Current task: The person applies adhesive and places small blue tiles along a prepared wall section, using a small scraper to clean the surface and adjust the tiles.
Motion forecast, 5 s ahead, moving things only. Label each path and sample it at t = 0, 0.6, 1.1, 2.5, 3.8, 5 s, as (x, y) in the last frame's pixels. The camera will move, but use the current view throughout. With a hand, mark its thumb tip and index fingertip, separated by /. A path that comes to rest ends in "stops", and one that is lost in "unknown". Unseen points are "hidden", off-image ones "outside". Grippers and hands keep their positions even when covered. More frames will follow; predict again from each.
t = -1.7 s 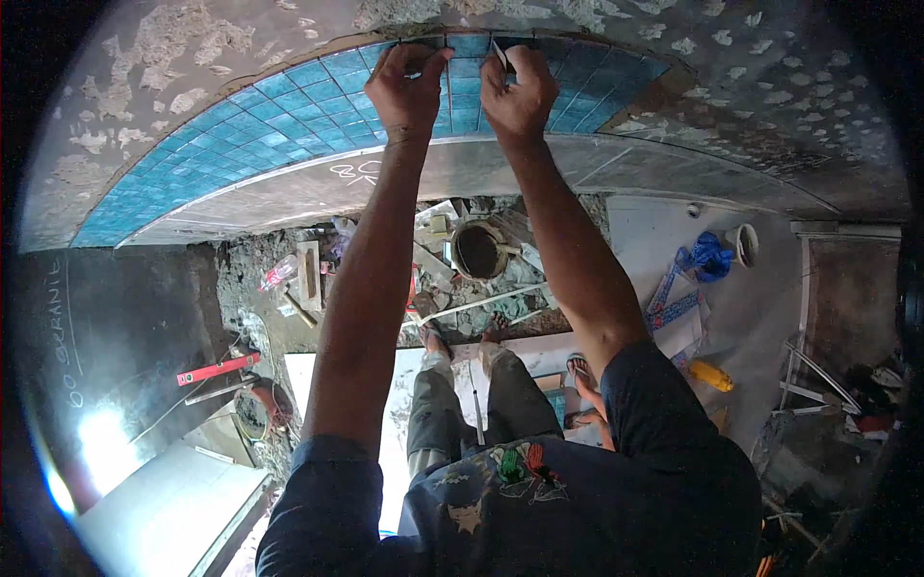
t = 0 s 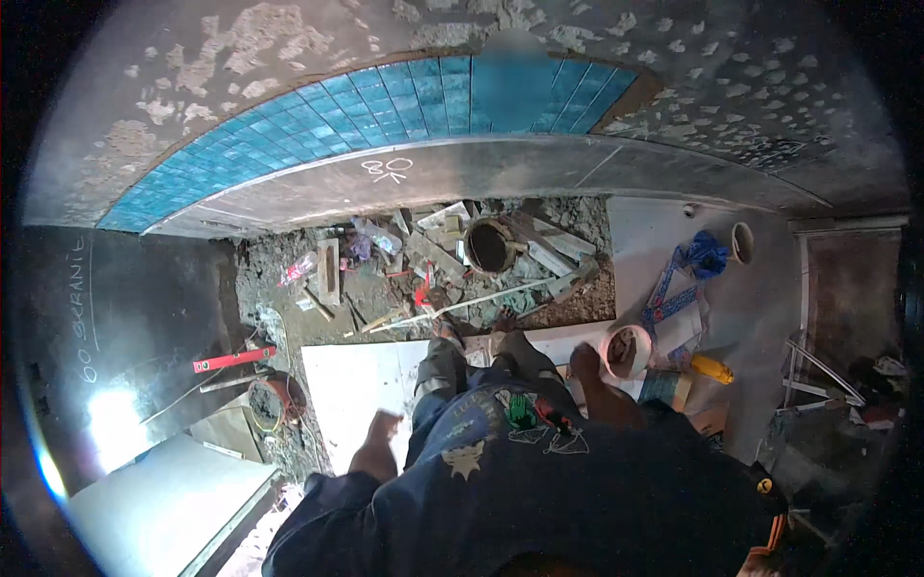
small flat scraper: hidden (478, 102) (470, 72) (474, 75) (466, 70) (464, 63)
left hand: (401, 418)/(396, 420) (430, 105)/(425, 103) (444, 62)/(432, 64) (435, 61)/(430, 59) (447, 50)/(460, 39) (455, 45)/(467, 42)
right hand: (570, 353)/(576, 353) (469, 102)/(473, 102) (465, 73)/(469, 76) (465, 71)/(471, 72) (466, 71)/(467, 77) (462, 70)/(465, 69)

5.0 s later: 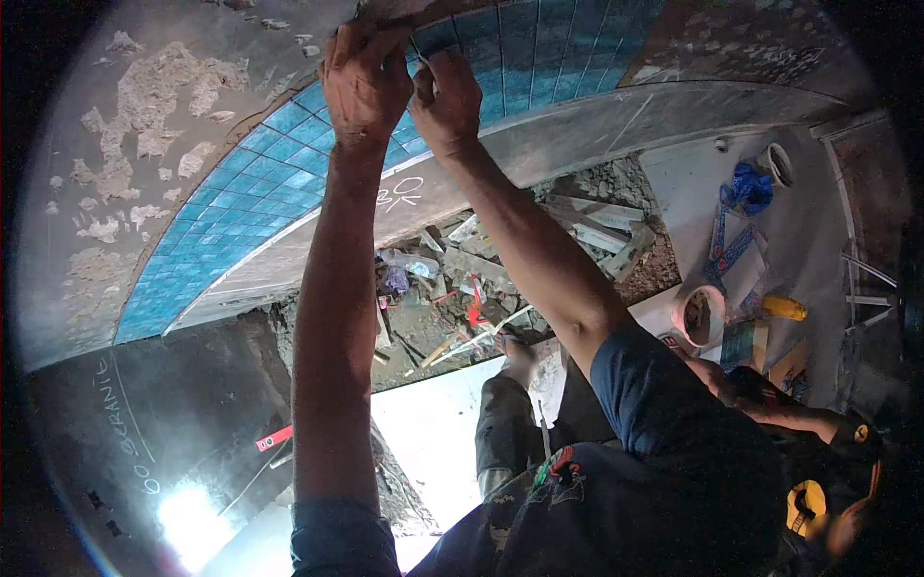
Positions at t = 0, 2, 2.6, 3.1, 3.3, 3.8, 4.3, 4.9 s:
small flat scraper: (420, 58) hidden (465, 164) (395, 74) (395, 70) hidden hidden (416, 77)
left hand: (396, 41)/(408, 30) (454, 464)/(454, 467) (510, 421)/(502, 414) (519, 445)/(493, 436) (520, 444)/(489, 434) (520, 443)/(489, 432) (519, 445)/(488, 433) (502, 419)/(487, 412)
right hand: (423, 67)/(425, 65) (611, 316)/(616, 307) (458, 173)/(460, 162) (393, 78)/(395, 74) (394, 77)/(396, 74) (398, 81)/(400, 78) (391, 79)/(392, 77) (413, 84)/(413, 80)

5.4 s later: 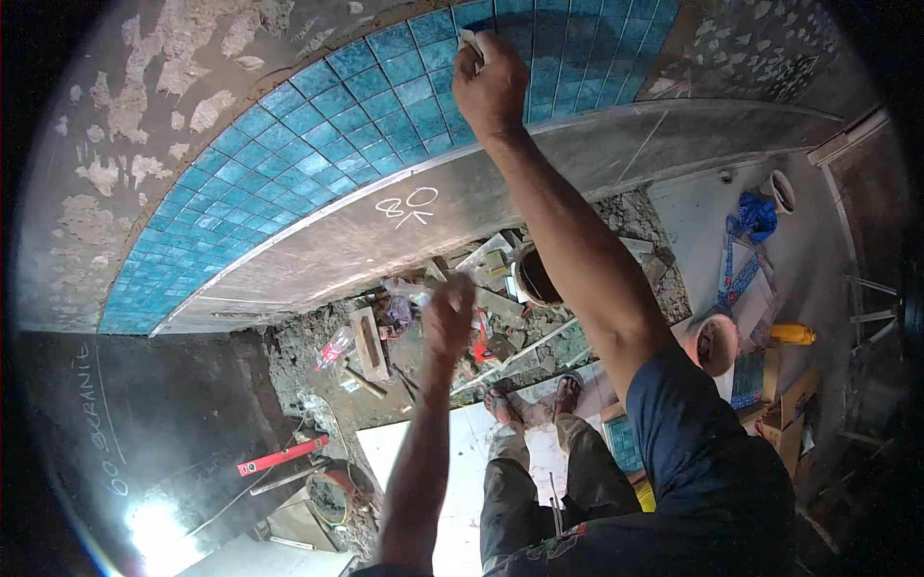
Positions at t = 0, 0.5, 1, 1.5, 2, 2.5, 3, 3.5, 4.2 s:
small flat scraper: (471, 40) (459, 43) (453, 40) (450, 41) (533, 193) (561, 247) (581, 290) (534, 28) hidden
left hand: (468, 289)/(464, 280) (419, 69)/(411, 46) (429, 17)/outside (431, 21)/outside (464, 71)/(459, 46) (458, 71)/(451, 40) stops
right hand: (465, 45)/(467, 40) (453, 49)/(455, 41) (451, 46)/(452, 43) (452, 44)/(451, 42) (527, 193)/(529, 188) (594, 405)/(593, 401) (577, 293)/(579, 292) (534, 35)/(535, 26) outside

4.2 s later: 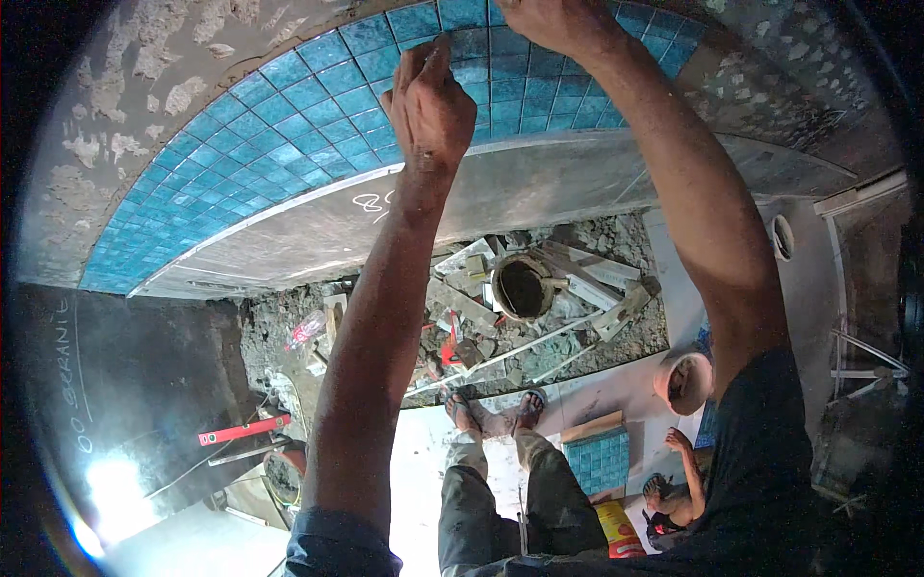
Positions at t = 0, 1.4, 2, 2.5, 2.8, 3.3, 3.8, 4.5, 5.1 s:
small flat scraper: hidden (544, 37) (527, 29) (523, 26) (531, 18) hidden hidden hidden (531, 249)
left hand: (441, 72)/(450, 39) (464, 6)/outside (467, 2)/outside (463, 4)/outside (466, 12)/outside (426, 448)/(420, 438) (365, 462)/(366, 463) (435, 545)/(434, 543) (395, 146)/(364, 121)
right hand: outside (529, 40)/(531, 26) (531, 39)/(530, 32) (524, 35)/(534, 38) (531, 36)/(533, 33) (570, 402)/(576, 401) (587, 331)/(592, 331) (467, 243)/(472, 234) (527, 255)/(534, 247)

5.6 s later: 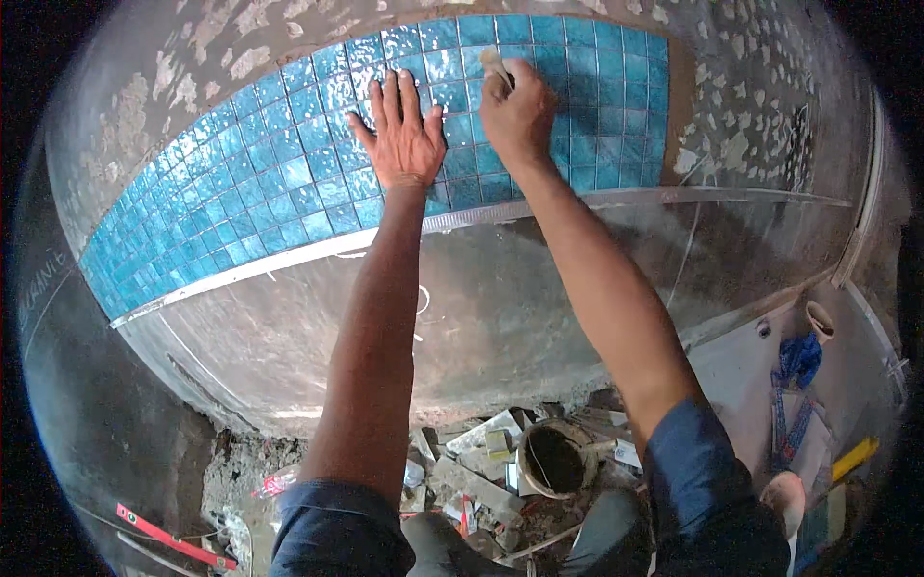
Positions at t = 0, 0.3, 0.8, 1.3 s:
small flat scraper: (494, 65) (485, 50) (523, 49) (506, 44)
left hand: (436, 107)/(404, 73) (437, 109)/(404, 76) (435, 98)/(412, 65) (458, 39)/(450, 7)
right hand: (491, 72)/(497, 75) (482, 59)/(489, 59) (517, 54)/(524, 52) (505, 54)/(514, 50)

